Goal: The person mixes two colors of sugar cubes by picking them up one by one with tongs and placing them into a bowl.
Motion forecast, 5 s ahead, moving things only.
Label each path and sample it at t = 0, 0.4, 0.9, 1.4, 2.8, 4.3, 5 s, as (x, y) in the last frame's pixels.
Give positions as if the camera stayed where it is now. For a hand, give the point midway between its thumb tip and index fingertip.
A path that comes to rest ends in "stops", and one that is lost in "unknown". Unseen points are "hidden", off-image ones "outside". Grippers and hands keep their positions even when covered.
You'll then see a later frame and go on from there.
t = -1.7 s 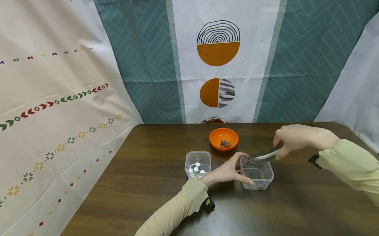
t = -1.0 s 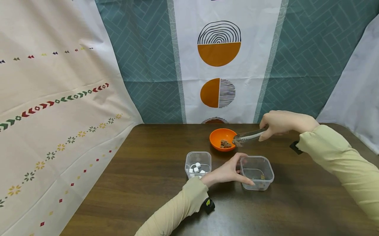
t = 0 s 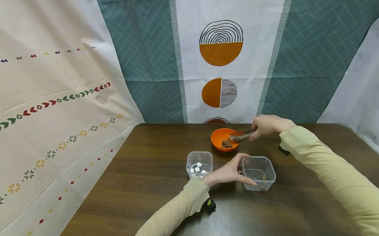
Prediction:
metal tongs: (245, 134) (252, 133) (264, 136) (270, 150) (265, 165) (265, 164) (269, 158)
brown sugar cube: (264, 177) (264, 177) (264, 177) (264, 177) hidden hidden (253, 165)
right hand: (250, 136) (258, 136) (271, 137) (282, 151) (274, 163) (276, 163) (281, 162)

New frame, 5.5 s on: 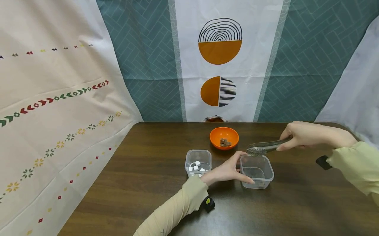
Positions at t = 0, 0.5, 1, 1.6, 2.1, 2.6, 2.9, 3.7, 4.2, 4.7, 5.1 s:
metal tongs: (269, 146) (253, 134) (242, 134) (254, 135) (267, 149) (264, 161) (264, 163) (262, 161) (265, 164) (264, 164) (267, 160)
brown sugar cube: (250, 151) (235, 138) (227, 137) (225, 141) hidden hidden hidden hidden hidden hidden hidden
right hand: (279, 152) (261, 139) (250, 139) (262, 140) (280, 152) (277, 160) (277, 162) (273, 158) (275, 164) (276, 166) (280, 164)

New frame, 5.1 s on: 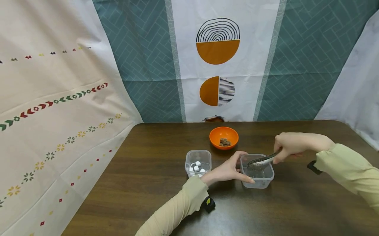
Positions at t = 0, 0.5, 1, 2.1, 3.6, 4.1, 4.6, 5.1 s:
metal tongs: (266, 159) (269, 155) (255, 135) (243, 134) (266, 160) (265, 164) (264, 167) (264, 163)
brown sugar cube: hidden (251, 160) (238, 140) (227, 141) hidden hidden hidden hidden
right hand: (280, 163) (283, 158) (267, 140) (250, 139) (278, 161) (277, 161) (274, 165) (278, 164)

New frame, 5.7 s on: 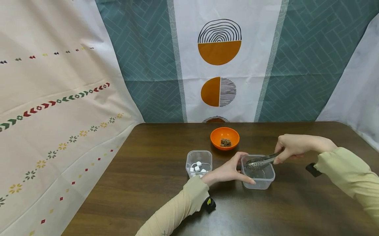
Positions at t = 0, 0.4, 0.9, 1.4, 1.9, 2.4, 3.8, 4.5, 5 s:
metal tongs: (267, 159) (269, 151) (258, 133) (248, 133) (248, 133) (250, 131) (245, 136) (228, 150) (220, 152)
brown sugar cube: (249, 167) (251, 156) (240, 136) (232, 137) (226, 142) hidden hidden hidden hidden
left hand: (248, 168) (248, 167) (249, 167) (249, 167) (248, 168) (248, 167) (207, 156) (191, 160) (192, 162)
right hand: (280, 163) (284, 155) (267, 138) (257, 139) (253, 137) (256, 139) (251, 144) (238, 160) (229, 160)

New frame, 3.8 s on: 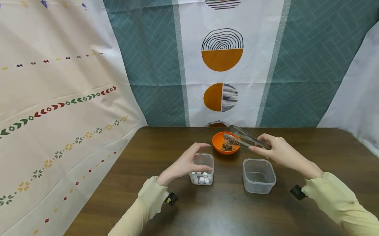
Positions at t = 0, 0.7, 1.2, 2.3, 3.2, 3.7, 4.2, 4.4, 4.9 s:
metal tongs: (246, 140) (230, 152) (222, 154) (208, 160) (205, 163) (206, 162) (205, 164) (205, 164) (208, 161)
left hand: (209, 158) (193, 162) stops
right hand: (252, 147) (240, 163) (230, 162) (214, 162) (211, 164) (210, 163) (210, 162) (210, 163) (215, 163)

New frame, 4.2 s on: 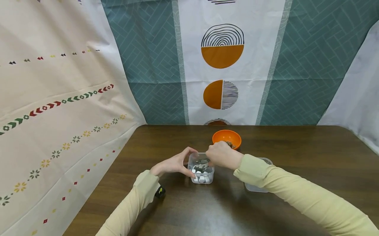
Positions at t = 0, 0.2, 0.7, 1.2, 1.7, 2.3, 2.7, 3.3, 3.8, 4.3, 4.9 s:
metal tongs: (205, 163) (205, 163) (208, 160) (215, 156) (228, 138) (236, 139) (236, 141) (226, 142) (211, 157) (207, 161) (206, 161)
white sugar cube: hidden hidden hidden (200, 158) (214, 138) (225, 137) (222, 148) (222, 148) hidden hidden hidden
right hand: (210, 162) (210, 162) (215, 163) (222, 160) (236, 144) (244, 143) (244, 144) (234, 147) (220, 159) (216, 163) (213, 164)

